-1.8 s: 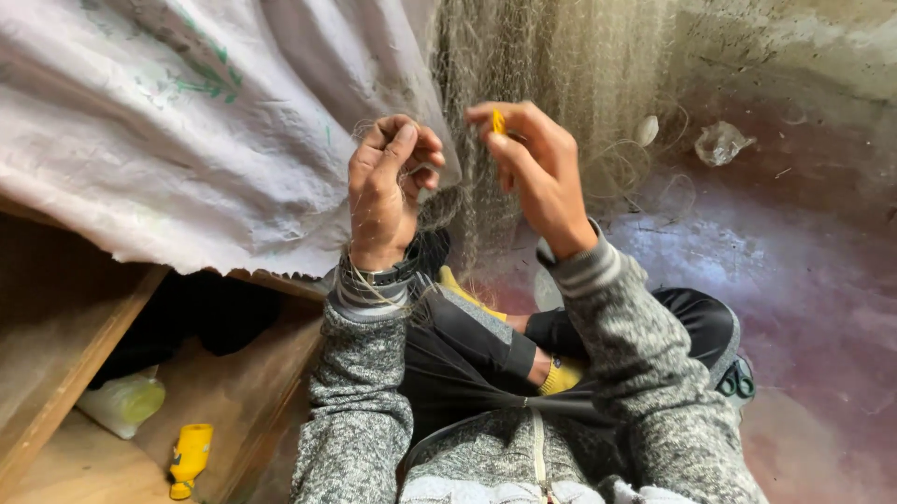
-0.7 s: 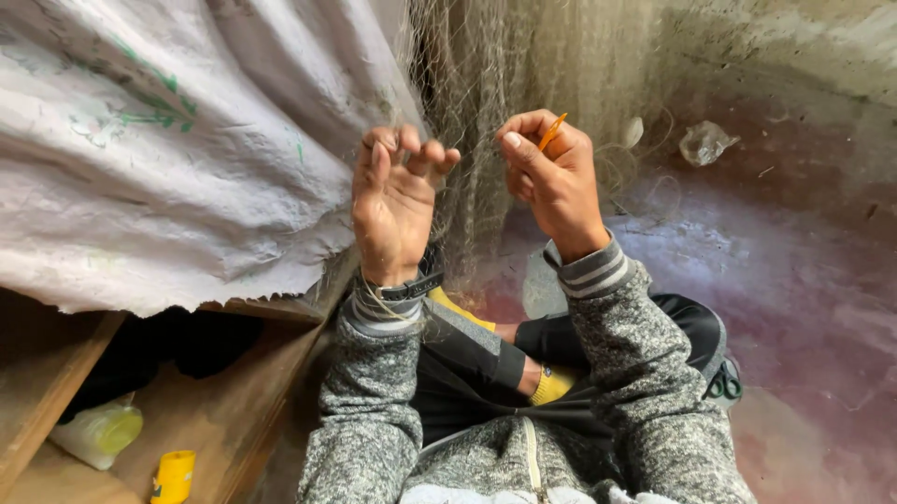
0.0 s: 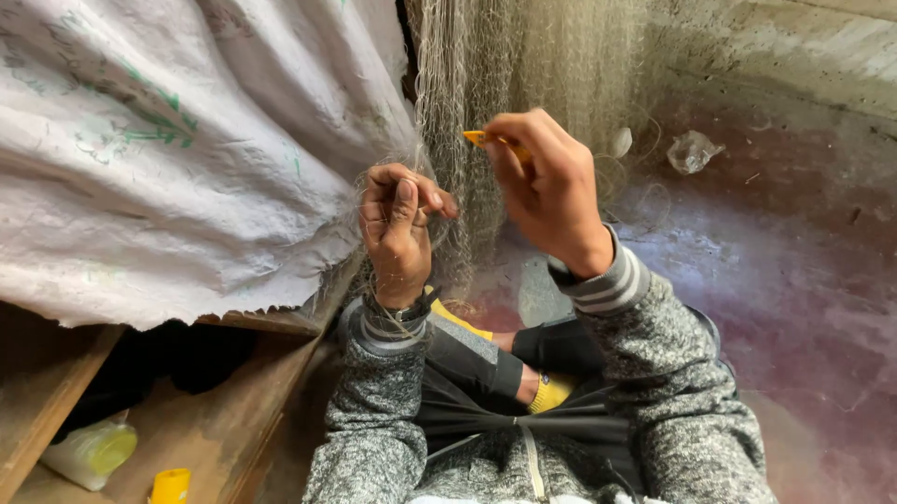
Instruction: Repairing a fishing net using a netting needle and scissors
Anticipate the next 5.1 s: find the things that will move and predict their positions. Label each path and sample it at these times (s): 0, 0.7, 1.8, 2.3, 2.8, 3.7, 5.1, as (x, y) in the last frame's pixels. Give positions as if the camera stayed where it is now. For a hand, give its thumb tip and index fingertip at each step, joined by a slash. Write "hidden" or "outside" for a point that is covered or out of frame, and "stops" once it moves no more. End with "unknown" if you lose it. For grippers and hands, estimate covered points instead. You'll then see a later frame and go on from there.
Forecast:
yellow netting needle: (493, 141) (464, 141) hidden (482, 201) (454, 182) (619, 218) (601, 234)
translucent fishing net: (462, 119) (445, 110) (457, 137) (463, 144) (466, 137) (455, 150) (446, 154)
left hand: (402, 181)/(411, 181) (385, 185)/(394, 183) (369, 224)/(412, 227) (400, 219)/(413, 227) (405, 226)/(418, 233) (368, 230)/(393, 235) (375, 240)/(391, 249)
right hand: (493, 140)/(485, 128) (460, 141)/(441, 139) (330, 426)/(318, 416) (489, 211)/(482, 195) (466, 187)/(457, 173) (576, 237)/(575, 219) (529, 228)/(511, 214)

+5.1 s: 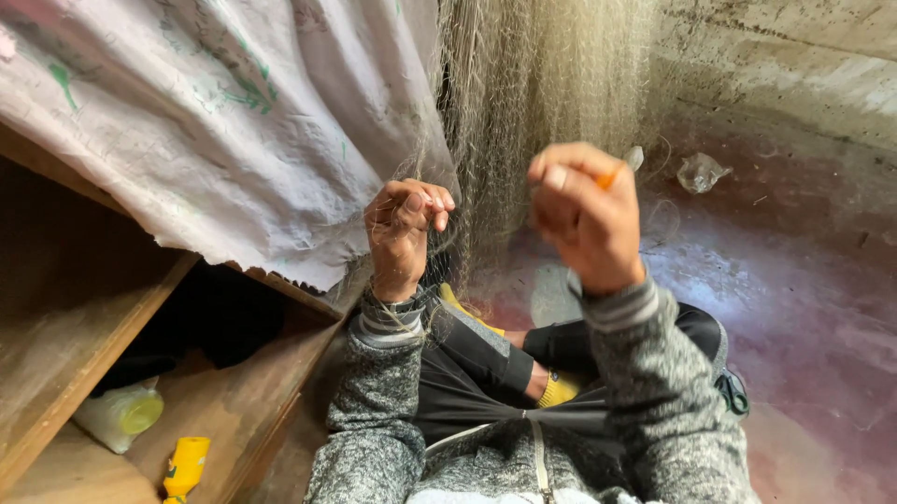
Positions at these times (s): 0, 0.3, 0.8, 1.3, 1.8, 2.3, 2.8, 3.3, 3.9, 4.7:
yellow netting needle: (605, 179) (580, 97) (511, 160) (531, 171) (534, 182) (565, 189) (621, 202) (584, 135) (467, 134) (480, 134)
translucent fishing net: (479, 123) (475, 124) (478, 115) (496, 114) (505, 114) (499, 111) (497, 122) (488, 125) (486, 89) (488, 79)
left hand: (415, 193)/(427, 204) (416, 198)/(428, 206) (394, 188)/(410, 196) (400, 169)/(416, 191) (442, 155)/(451, 150) (453, 163)/(458, 173) (453, 165)/(451, 142) (439, 141)/(445, 140) (420, 137)/(426, 139) (433, 139)/(436, 141)
right hand: (547, 173)/(532, 166) (523, 87)/(510, 70) (466, 159)/(457, 153) (483, 166)/(482, 171) (491, 167)/(489, 172) (563, 139)/(534, 140) (569, 195)/(540, 221) (552, 180)/(507, 74) (485, 133)/(459, 126) (470, 130)/(468, 127)

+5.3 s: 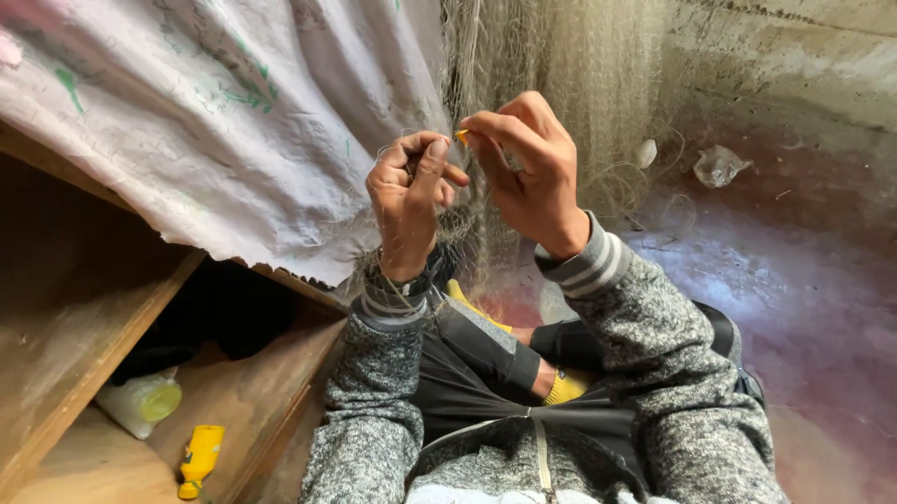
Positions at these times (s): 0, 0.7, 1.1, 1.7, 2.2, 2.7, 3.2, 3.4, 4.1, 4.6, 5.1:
yellow netting needle: (465, 137) (574, 81) (606, 110) (543, 149) (533, 168) (513, 206) (514, 212) (554, 193) (598, 234) (606, 381) (618, 402)
translucent fishing net: (479, 87) (492, 122) (497, 122) (493, 117) (492, 116) (503, 112) (499, 112) (494, 103) (474, 87) (484, 85) (483, 91)
left hand: (440, 142)/(445, 146) (438, 149)/(444, 151) (436, 150)/(434, 147) (437, 148)/(411, 133) (440, 135)/(438, 123) (458, 110)/(464, 117) (446, 113)/(454, 119) (405, 116)/(419, 127) (387, 153)/(412, 177) (410, 155)/(431, 168) (393, 159)/(417, 169)
right hand: (470, 133)/(464, 125) (582, 54)/(579, 54) (580, 130)/(592, 122) (518, 160)/(509, 162) (512, 178)/(499, 181) (494, 215)/(483, 211) (504, 215)/(487, 201) (567, 185)/(536, 183) (571, 182)/(575, 180) (595, 285)/(595, 293) (750, 368)/(773, 350)

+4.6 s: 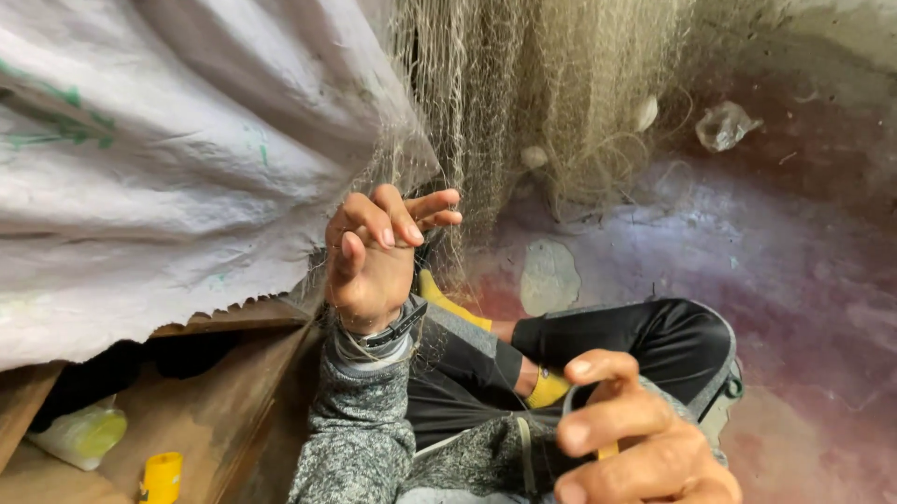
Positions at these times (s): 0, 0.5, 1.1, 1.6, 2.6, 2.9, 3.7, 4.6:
yellow netting needle: (607, 451) (626, 463) stops
dark-handled scissors: (733, 381) (732, 368) (731, 365) (806, 265) (442, 228) (439, 232) (561, 302) (779, 285)
translucent fishing net: (460, 119) (457, 116) (474, 116) (464, 119) (435, 107) (434, 105) (455, 117) (451, 135)
left hand: (351, 239)/(385, 246) (329, 224)/(366, 241) (324, 224)/(358, 238) (335, 234)/(369, 242) (328, 243)/(360, 253) (325, 245)/(357, 255) (336, 232)/(363, 226) (295, 229)/(303, 180)
right hand: outside (731, 351)/(757, 333) (719, 395)/(723, 383) (763, 283)/(787, 263) (459, 251)/(455, 210) (458, 253)/(452, 213) (543, 312)/(550, 258) (736, 302)/(772, 266)

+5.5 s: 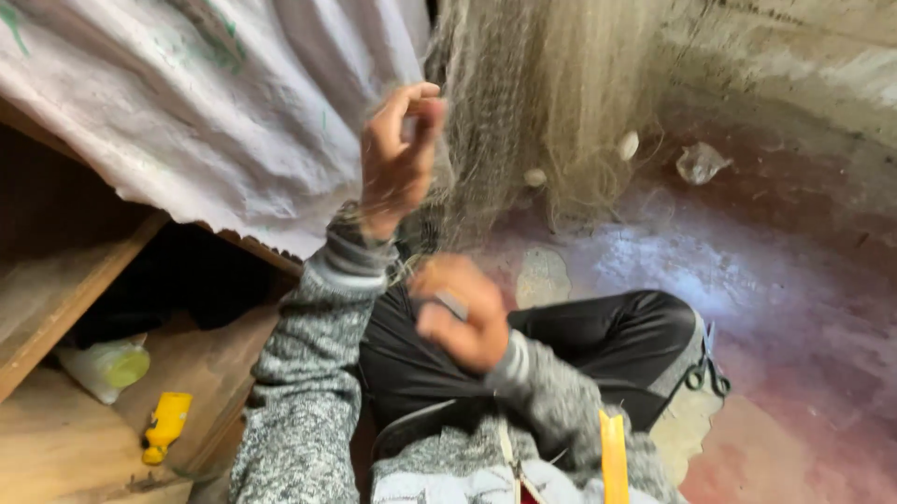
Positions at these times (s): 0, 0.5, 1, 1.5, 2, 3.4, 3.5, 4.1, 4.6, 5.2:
translucent fishing net: (484, 119) (470, 113) (472, 85) (474, 83) (465, 103) (553, 145) (557, 146) (607, 141) (608, 137) (603, 129)
left hand: (433, 111)/(443, 95) (438, 130)/(434, 107) (444, 108)/(438, 100) (458, 119)/(428, 113) (394, 126)/(409, 114) (335, 210)/(397, 173) (333, 211)/(402, 171) (364, 221)/(423, 195) (382, 219)/(414, 195) (451, 216)/(472, 203)
right hand: (418, 320)/(416, 297) (496, 158)/(493, 171) (463, 115)/(469, 129) (441, 133)/(455, 111) (485, 122)/(478, 125) (707, 241)/(640, 199) (707, 242)/(640, 199) (767, 246)/(706, 210) (754, 226)/(705, 195) (722, 224)/(662, 188)

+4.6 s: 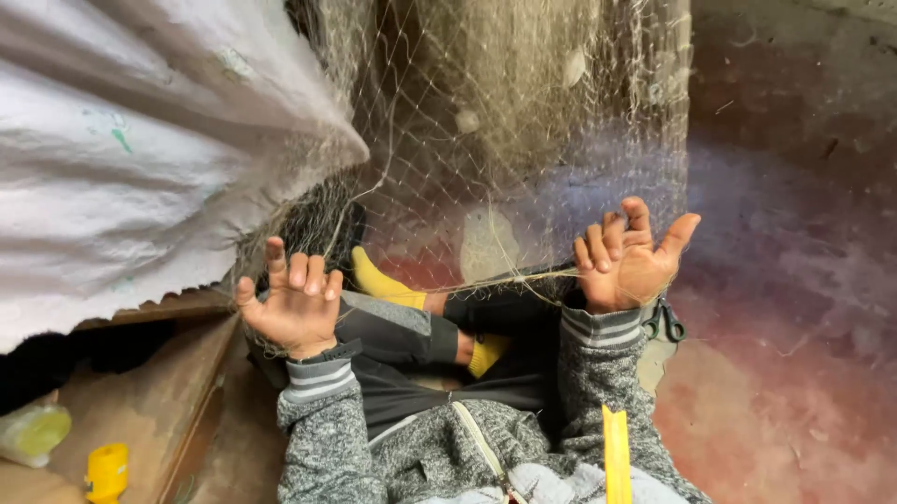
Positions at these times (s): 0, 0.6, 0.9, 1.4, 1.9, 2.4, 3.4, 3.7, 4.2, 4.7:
translucent fishing net: (505, 133) (497, 125) (413, 139) (467, 145) (447, 156) (447, 156) (451, 150) (448, 154) (440, 156) (436, 159)
left hand: (240, 280)/(273, 241) (327, 260)/(351, 237) (395, 288)/(432, 261) (386, 241)/(433, 223) (261, 307)/(237, 244) (235, 284)/(265, 260) (245, 265)/(287, 241) (233, 267)/(279, 232) (225, 272)/(266, 226) (225, 283)/(273, 236)
right hand: (692, 225)/(631, 201) (650, 243)/(578, 198) (446, 242)/(422, 226) (651, 273)/(583, 247) (662, 255)/(600, 208) (660, 251)/(594, 206) (634, 232)/(566, 189) (630, 234)/(559, 190) (627, 241)/(553, 198) (594, 247)/(541, 207)

